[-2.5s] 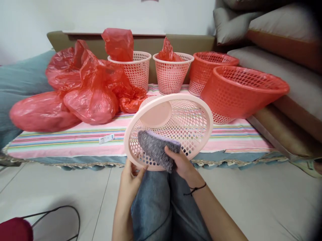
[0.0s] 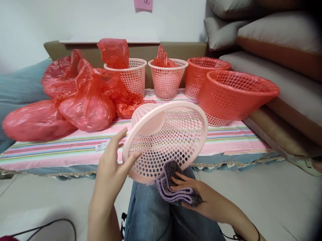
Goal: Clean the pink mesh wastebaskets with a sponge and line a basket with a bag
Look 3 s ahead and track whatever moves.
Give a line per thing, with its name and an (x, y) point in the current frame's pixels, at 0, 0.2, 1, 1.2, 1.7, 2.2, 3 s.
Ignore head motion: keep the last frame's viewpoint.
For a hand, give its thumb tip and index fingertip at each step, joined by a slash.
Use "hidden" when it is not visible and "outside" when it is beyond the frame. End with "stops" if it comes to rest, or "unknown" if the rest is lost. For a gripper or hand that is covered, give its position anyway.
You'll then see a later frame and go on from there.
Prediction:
gray-purple cleaning sponge cloth: (175, 185) (175, 181) (169, 154) (168, 155) (167, 156) (168, 156) (168, 159)
left hand: (139, 149)/(127, 129) (158, 124)/(156, 107) (155, 129)/(157, 116) (158, 128)/(162, 114) (157, 129)/(159, 114) (159, 128)/(160, 113) (161, 129)/(162, 115)
right hand: (182, 206)/(170, 188) (179, 195)/(169, 177) (161, 161)/(160, 151) (167, 159)/(161, 151) (168, 152)/(159, 145) (159, 161)/(160, 149) (165, 161)/(160, 153)

